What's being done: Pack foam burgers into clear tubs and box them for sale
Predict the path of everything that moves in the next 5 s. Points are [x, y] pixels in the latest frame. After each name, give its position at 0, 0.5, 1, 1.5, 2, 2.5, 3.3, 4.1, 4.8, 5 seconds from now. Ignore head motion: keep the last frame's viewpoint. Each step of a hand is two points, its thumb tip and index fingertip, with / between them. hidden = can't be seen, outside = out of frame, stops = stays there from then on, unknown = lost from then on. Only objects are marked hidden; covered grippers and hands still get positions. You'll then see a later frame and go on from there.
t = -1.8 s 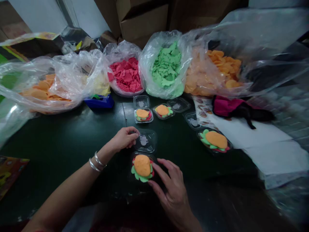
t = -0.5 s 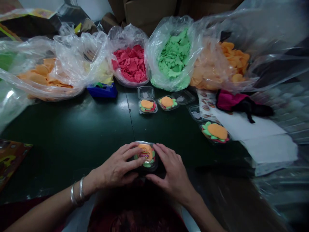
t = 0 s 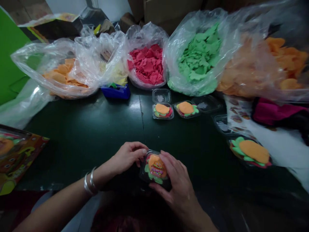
clear tub with foam burger: [155, 168] [157, 169] [157, 182] [142, 165] [124, 147] [120, 165] [115, 135] [118, 174] outside outside
left hand: [148, 151]/[149, 151] [156, 155]/[152, 156] [151, 165]/[149, 168] [142, 150]/[143, 152] [119, 134]/[116, 138] [113, 150]/[114, 151] [104, 126]/[105, 127] [111, 158]/[117, 155] [120, 222]/[124, 231] outside
right hand: [153, 178]/[159, 156] [154, 182]/[159, 159] [168, 170]/[178, 187] [145, 146]/[157, 156] [131, 137]/[141, 147] [130, 154]/[140, 167] [124, 133]/[131, 141] [133, 160]/[140, 171] outside outside

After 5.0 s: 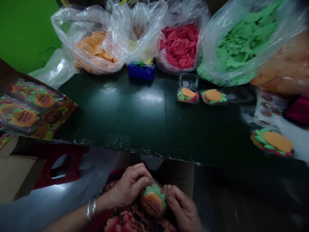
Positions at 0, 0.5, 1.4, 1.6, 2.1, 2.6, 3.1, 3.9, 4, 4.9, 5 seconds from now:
clear tub with foam burger: [153, 200] [161, 181] [158, 128] [156, 126] [159, 143] [160, 156] [152, 150] [182, 206] [185, 209] [180, 212] [180, 214]
left hand: [152, 178]/[152, 187] [161, 163]/[161, 165] [150, 116]/[147, 119] [148, 118]/[145, 120] [147, 130]/[145, 134] [174, 137]/[170, 140] [161, 135]/[156, 137] [187, 197]/[186, 197] [190, 202]/[190, 204] [183, 205]/[185, 206] [182, 207]/[185, 206]
right hand: [167, 193]/[169, 207] [175, 168]/[179, 181] [171, 127]/[172, 140] [168, 122]/[171, 135] [177, 143]/[175, 158] [175, 155]/[174, 167] [164, 149]/[166, 162] [191, 206]/[190, 212] [193, 207]/[190, 208] [186, 208]/[183, 208] [187, 208]/[184, 209]

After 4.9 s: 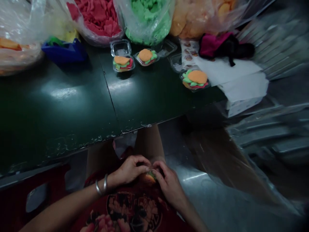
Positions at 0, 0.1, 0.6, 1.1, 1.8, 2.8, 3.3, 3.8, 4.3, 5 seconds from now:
clear tub with foam burger: [150, 177] [150, 178] [148, 177] [148, 174] [157, 157] [132, 174] [128, 182] [119, 164] [123, 179] [52, 132]
left hand: [150, 168]/[153, 168] [150, 171]/[152, 169] [149, 168]/[151, 171] [150, 163]/[153, 166] [144, 155]/[143, 162] [119, 171]/[115, 181] [128, 166]/[125, 171] [111, 150]/[111, 153] [107, 167]/[110, 166] [39, 120]/[60, 111]
right hand: [154, 169]/[153, 171] [154, 169]/[153, 171] [153, 169]/[151, 173] [154, 165]/[155, 171] [168, 157]/[168, 157] [143, 175]/[150, 187] [136, 175]/[147, 184] [126, 172]/[130, 177] [136, 177]/[145, 189] [63, 115]/[87, 128]

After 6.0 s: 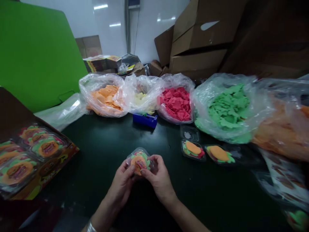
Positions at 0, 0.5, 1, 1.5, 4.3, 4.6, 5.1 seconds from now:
clear tub with foam burger: [140, 162] [135, 168] [136, 169] [134, 169] [93, 123] stops
clear tub with foam burger: [193, 150] [193, 150] [193, 150] [193, 150] [193, 150] [193, 150] [192, 178]
blue tape dispenser: [145, 120] [145, 119] [145, 131] [143, 128] stops
left hand: [136, 165]/[138, 159] [129, 160]/[133, 159] [132, 163]/[136, 159] [130, 163]/[135, 160] [149, 128]/[150, 126] [183, 136]/[184, 134] [183, 169]/[185, 171]
right hand: [141, 170]/[149, 162] [150, 122]/[155, 106] [151, 128]/[155, 132] [155, 127]/[157, 132] [212, 199]/[208, 185] [199, 162]/[207, 149] [200, 195]/[202, 182]

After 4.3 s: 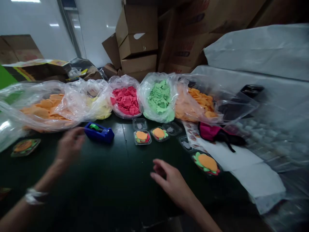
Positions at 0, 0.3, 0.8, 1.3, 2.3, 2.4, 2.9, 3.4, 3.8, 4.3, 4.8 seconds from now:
clear tub with foam burger: [142, 137] [142, 137] [142, 161] [144, 161] [144, 160] [144, 160] [142, 160] [140, 160] [144, 165] [145, 176] [146, 229]
left hand: [93, 131]/[95, 129] [133, 129]/[133, 127] [133, 157]/[135, 158] [135, 161]/[137, 157] [137, 138]/[135, 132] [140, 139]/[138, 132] [132, 150]/[141, 139] [130, 173]/[146, 162] [141, 155]/[140, 155] [140, 161]/[138, 162] [139, 203]/[135, 203]
right hand: [151, 171]/[150, 162] [145, 146]/[149, 134] [146, 172]/[147, 161] [150, 167]/[147, 166] [157, 169]/[151, 163] [153, 168]/[152, 158] [145, 169]/[149, 153] [143, 172]/[141, 149] [144, 175]/[144, 155] [150, 180]/[151, 158] [156, 203]/[166, 221]

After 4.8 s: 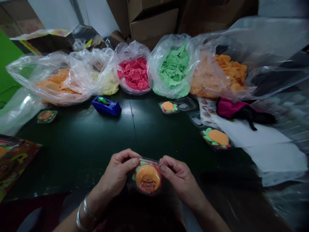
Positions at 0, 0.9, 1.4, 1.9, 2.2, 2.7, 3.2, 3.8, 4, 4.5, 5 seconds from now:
clear tub with foam burger: [147, 177] outside outside [104, 231] outside [102, 143] [115, 130] [126, 156] [126, 156] [130, 175] [123, 165]
left hand: [142, 159]/[139, 160] [122, 218]/[123, 215] [105, 219]/[110, 217] [95, 215]/[100, 212] [103, 212]/[106, 213] [91, 134]/[92, 134] [100, 124]/[101, 124] [118, 145]/[122, 144] [123, 144]/[126, 141] [124, 156]/[124, 159] [119, 153]/[120, 152]
right hand: [158, 161]/[166, 175] [122, 209]/[137, 214] [122, 229]/outside [115, 219]/[128, 226] [118, 219]/[131, 226] [110, 135]/[115, 141] [126, 131]/[128, 141] [138, 152]/[142, 164] [139, 152]/[143, 164] [142, 164]/[146, 178] [131, 152]/[143, 162]

